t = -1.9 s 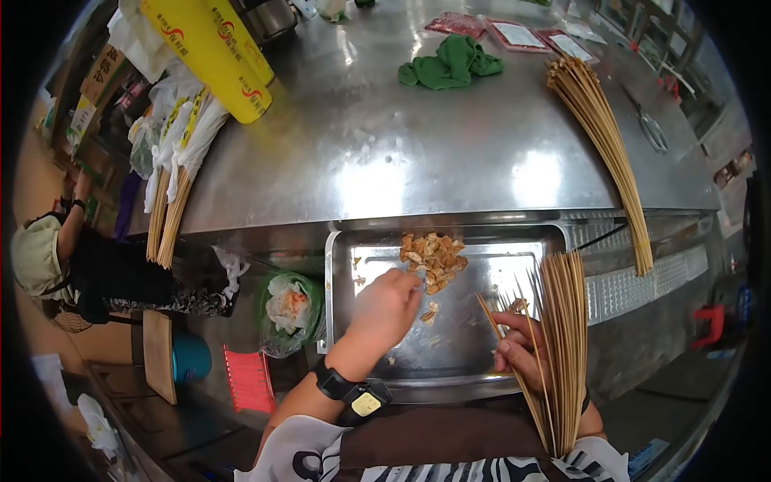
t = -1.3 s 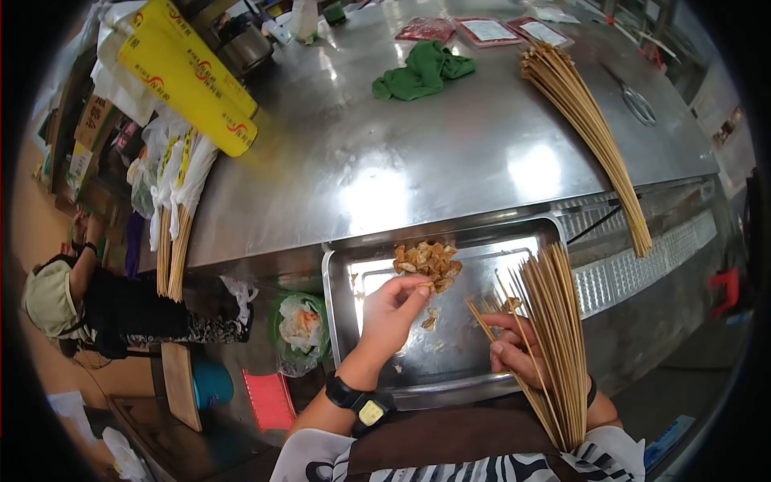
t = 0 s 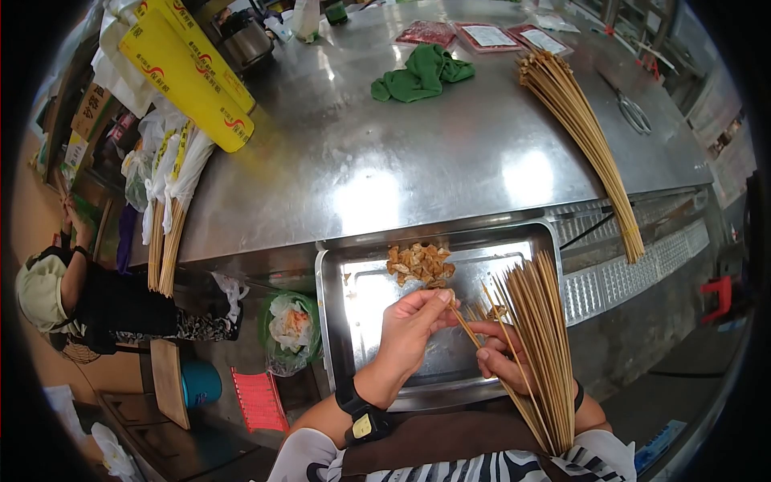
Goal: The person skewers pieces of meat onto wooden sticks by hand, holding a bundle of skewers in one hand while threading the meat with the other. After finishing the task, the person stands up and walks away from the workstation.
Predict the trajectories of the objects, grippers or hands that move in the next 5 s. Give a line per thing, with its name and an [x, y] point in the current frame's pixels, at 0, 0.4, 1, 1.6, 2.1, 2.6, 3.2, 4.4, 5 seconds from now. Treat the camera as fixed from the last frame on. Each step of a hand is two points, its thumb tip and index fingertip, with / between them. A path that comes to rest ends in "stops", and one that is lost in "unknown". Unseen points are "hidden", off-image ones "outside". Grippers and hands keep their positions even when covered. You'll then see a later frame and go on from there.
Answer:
bundle of wooden skewers: [541, 349] [544, 348] [548, 351] [546, 349] [543, 348] [545, 348] [539, 350] [555, 349] [555, 342]
small brown meat piece: hidden [455, 295] [460, 304] [458, 305] [466, 308] [474, 321] hidden hidden hidden
right hand: [481, 357]/[471, 325] [487, 351]/[476, 320] [489, 354]/[476, 321] [487, 351]/[472, 323] [485, 346]/[491, 336] [488, 347]/[489, 340] [476, 376]/[471, 381] [504, 341]/[481, 339] [500, 341]/[490, 312]

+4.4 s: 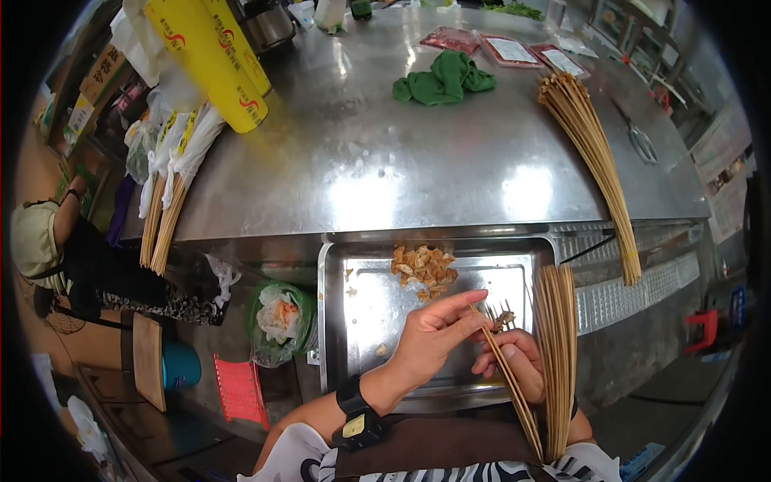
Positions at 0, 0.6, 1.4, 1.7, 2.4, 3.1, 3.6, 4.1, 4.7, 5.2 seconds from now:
small brown meat piece: hidden hidden hidden hidden hidden hidden [437, 292] [460, 298] [461, 301] [464, 303]
left hand: [478, 319]/[484, 294] [414, 296]/[414, 287] [424, 299]/[421, 292] [428, 305]/[426, 294] [430, 302]/[419, 285] [418, 300]/[419, 292] [433, 295]/[437, 284] [455, 299]/[463, 289] stops
right hand: [507, 348]/[484, 345] [502, 348]/[494, 319] [494, 350]/[483, 324] [494, 351]/[483, 324] [494, 353]/[483, 327] [494, 353]/[485, 323] [489, 360]/[478, 328] [487, 358]/[475, 328] stops

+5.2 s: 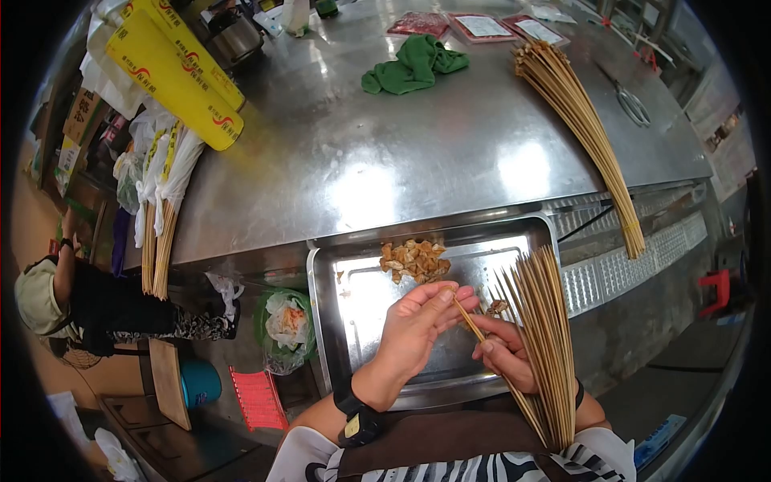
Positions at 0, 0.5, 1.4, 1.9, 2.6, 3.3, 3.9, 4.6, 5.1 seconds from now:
bundle of wooden skewers: [545, 346] [550, 346] [549, 346] [547, 346] [547, 347] [547, 346] [560, 351] [559, 348] [555, 343]
small brown meat piece: [453, 296] [468, 311] [456, 303] [455, 304] [457, 306] [471, 313] hidden hidden hidden
left hand: [446, 293]/[456, 286] [461, 309]/[469, 300] [448, 295]/[456, 286] [446, 298]/[461, 295] [443, 304]/[459, 297] [461, 320]/[477, 315] [474, 318]/[477, 318] [479, 300]/[476, 277] [455, 300]/[458, 283]
right hand: [487, 347]/[472, 319] [491, 344]/[474, 318] [487, 348]/[471, 318] [487, 348]/[472, 318] [489, 349]/[491, 338] [488, 350]/[493, 338] [491, 375]/[483, 356] [484, 359]/[470, 357] [499, 335]/[487, 317]

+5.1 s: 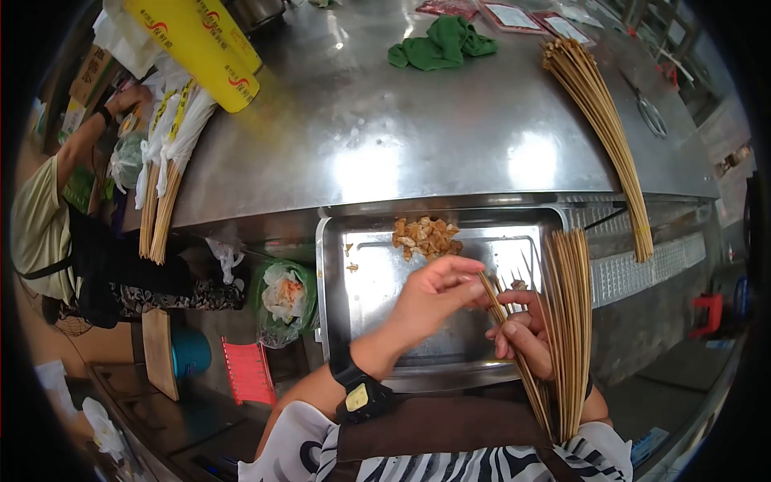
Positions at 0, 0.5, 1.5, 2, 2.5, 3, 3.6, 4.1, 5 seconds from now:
small brown meat piece: hidden hidden [456, 267] [456, 265] [461, 268] [459, 266] [461, 272] [466, 271] [480, 279]
left hand: [471, 281]/[475, 265] [437, 274]/[435, 265] [451, 273]/[454, 267] [450, 269]/[453, 254] [454, 268]/[460, 260] [457, 268]/[459, 255] [461, 273]/[464, 260] [460, 270]/[464, 261] [474, 284]/[480, 274]
right hand: [512, 321]/[500, 301] [507, 321]/[497, 293] [506, 325]/[494, 299] [500, 333]/[488, 302] [495, 331]/[483, 301] [495, 333]/[483, 303] [496, 331]/[484, 302] [498, 327]/[485, 300] [504, 322]/[490, 296]

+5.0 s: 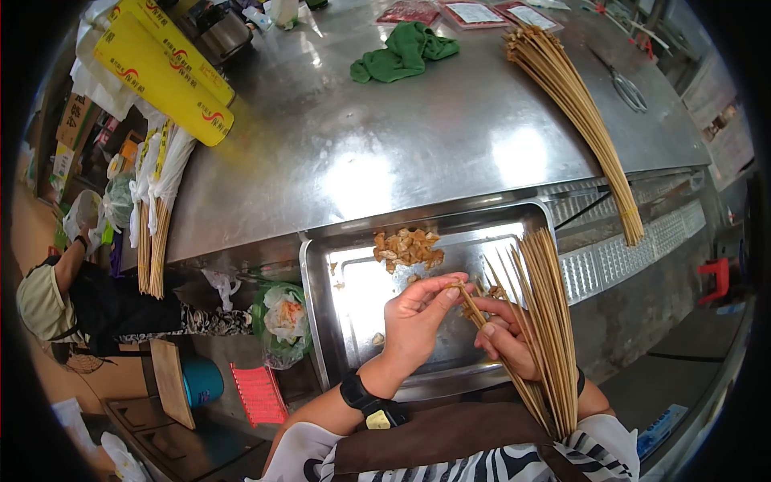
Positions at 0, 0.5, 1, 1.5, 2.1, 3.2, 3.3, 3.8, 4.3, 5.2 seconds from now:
bundle of wooden skewers: [547, 331] [545, 332] [544, 332] [543, 332] [544, 333] [557, 334] [557, 333] [551, 332] [553, 331] [564, 328]
small brown meat piece: [459, 287] [450, 284] [451, 288] [460, 293] [469, 305] hidden hidden hidden hidden hidden
left hand: [453, 292]/[458, 281] [439, 282]/[444, 273] [438, 282]/[451, 277] [448, 287]/[460, 285] [460, 301]/[470, 303] [467, 306]/[470, 307] [466, 305]/[470, 304] [463, 307]/[469, 307] [468, 304]/[472, 306] [463, 283]/[476, 270]
right hand: [487, 327]/[472, 302] [484, 333]/[469, 303] [481, 336]/[466, 306] [484, 333]/[477, 312] [483, 334]/[490, 326] [488, 370]/[483, 361] [484, 363]/[487, 355] [483, 339]/[496, 340] [488, 332]/[493, 330] [502, 325]/[484, 309]

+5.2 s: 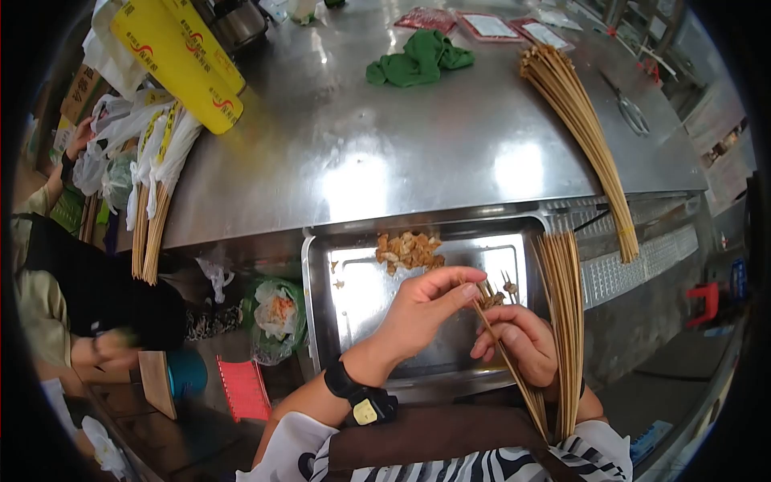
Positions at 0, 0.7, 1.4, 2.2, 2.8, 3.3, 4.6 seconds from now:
bundle of wooden skewers: [561, 335] [556, 332] [551, 336] [546, 337] stops
left hand: [468, 288]/[480, 276] [414, 288]/[411, 274] [427, 290]/[432, 274] [425, 286]/[430, 272] [431, 292]/[435, 277] [429, 289]/[437, 276] [440, 297]/[443, 279]
right hand: [503, 330]/[485, 314] [490, 334]/[481, 300] [481, 345]/[467, 315] stops

